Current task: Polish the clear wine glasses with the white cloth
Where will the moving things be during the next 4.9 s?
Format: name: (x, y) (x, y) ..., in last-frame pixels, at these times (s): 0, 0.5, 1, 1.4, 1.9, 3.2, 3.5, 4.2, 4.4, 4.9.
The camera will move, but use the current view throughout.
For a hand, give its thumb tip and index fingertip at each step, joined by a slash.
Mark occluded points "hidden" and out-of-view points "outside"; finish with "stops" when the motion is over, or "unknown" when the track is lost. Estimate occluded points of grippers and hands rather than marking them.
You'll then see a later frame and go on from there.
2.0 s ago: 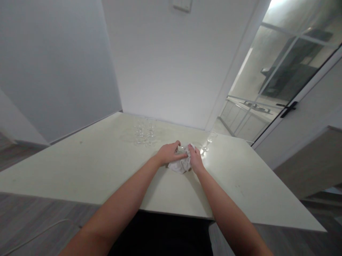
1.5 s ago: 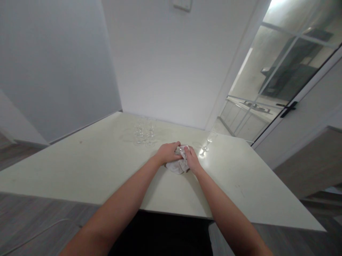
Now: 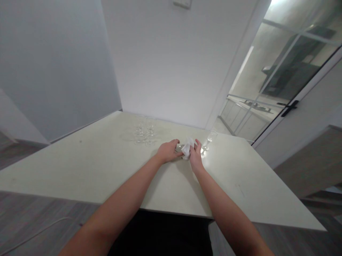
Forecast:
clear wine glass: (181, 148) (180, 152) (181, 153) (181, 153) (182, 156) (182, 145) (186, 148) (183, 145) stops
white cloth: (188, 149) (185, 159) (185, 160) (185, 161) (185, 162) (189, 154) (187, 158) (181, 169) stops
left hand: (183, 153)/(180, 144) (184, 160)/(181, 148) (186, 162)/(181, 150) (186, 165)/(181, 152) (187, 167)/(183, 153) (188, 152)/(181, 140) (191, 156)/(187, 144) (190, 149)/(186, 145) (191, 150)/(186, 146) (190, 148)/(185, 145)
right hand: (190, 147)/(194, 140) (181, 153)/(182, 149) (182, 155)/(182, 153) (180, 157)/(181, 155) (180, 156)/(181, 157) (193, 144)/(189, 145) unknown

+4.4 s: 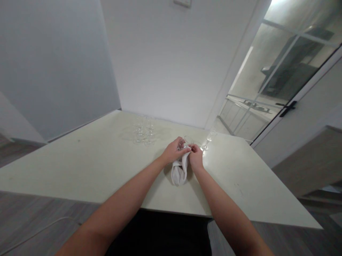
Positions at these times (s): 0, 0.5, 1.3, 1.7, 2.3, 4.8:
clear wine glass: (183, 145) (181, 143) (180, 143) (181, 143) (180, 143) (177, 140)
left hand: (190, 150)/(185, 145) (189, 147)/(184, 145) (183, 139)/(184, 141) (183, 138)/(184, 142) (181, 137)/(182, 137) (187, 146)/(178, 132)
right hand: (188, 151)/(188, 147) (187, 149)/(189, 147) (184, 148)/(179, 149) (180, 150)/(179, 149) (177, 153)/(175, 150) (180, 150)/(178, 150)

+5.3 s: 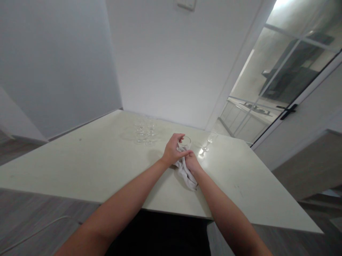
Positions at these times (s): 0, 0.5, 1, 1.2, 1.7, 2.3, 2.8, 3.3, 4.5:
left hand: (190, 152)/(185, 136) (191, 154)/(186, 137) (191, 153)/(187, 137) (191, 154)/(187, 137) (192, 155)/(189, 139) stops

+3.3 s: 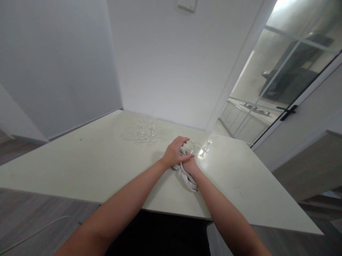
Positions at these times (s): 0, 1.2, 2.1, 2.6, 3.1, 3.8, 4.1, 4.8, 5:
clear wine glass: (187, 147) (187, 148) (187, 148) (187, 148) (187, 148) (187, 148) (187, 148) (176, 140) (185, 145)
left hand: (192, 156)/(190, 140) (193, 157)/(190, 141) (193, 158)/(191, 142) (193, 157)/(191, 142) (193, 157)/(191, 142) (193, 158)/(192, 142) (193, 157)/(191, 141) (183, 139)/(178, 133) (192, 152)/(186, 136)

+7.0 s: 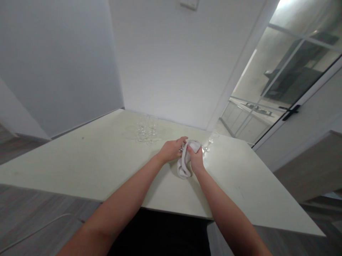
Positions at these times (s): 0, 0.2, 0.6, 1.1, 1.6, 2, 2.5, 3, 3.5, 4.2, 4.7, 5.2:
left hand: (184, 153)/(189, 140) (186, 151)/(188, 142) (186, 153)/(184, 146) (187, 146)/(183, 147) (182, 136)/(179, 146) (184, 140)/(180, 147) (185, 142)/(180, 148) (187, 151)/(180, 153) (185, 154)/(178, 155) (185, 155)/(180, 155) stops
right hand: (188, 146)/(193, 141) (191, 146)/(194, 143) (196, 145)/(194, 144) (195, 145)/(195, 144) (187, 148)/(193, 142) (190, 146)/(194, 142) (191, 146)/(194, 142) (196, 145)/(193, 141) (195, 145)/(193, 141) stops

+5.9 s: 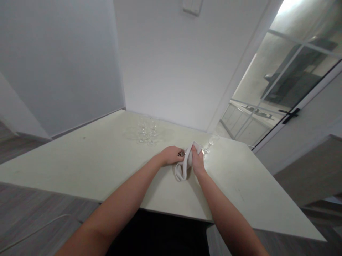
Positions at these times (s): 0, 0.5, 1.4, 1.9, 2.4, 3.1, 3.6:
left hand: (186, 158)/(182, 158) (186, 159)/(182, 158) (186, 159)/(182, 158) (188, 154)/(188, 154) (189, 148)/(187, 153) (189, 154)/(187, 151) (188, 155)/(186, 149)

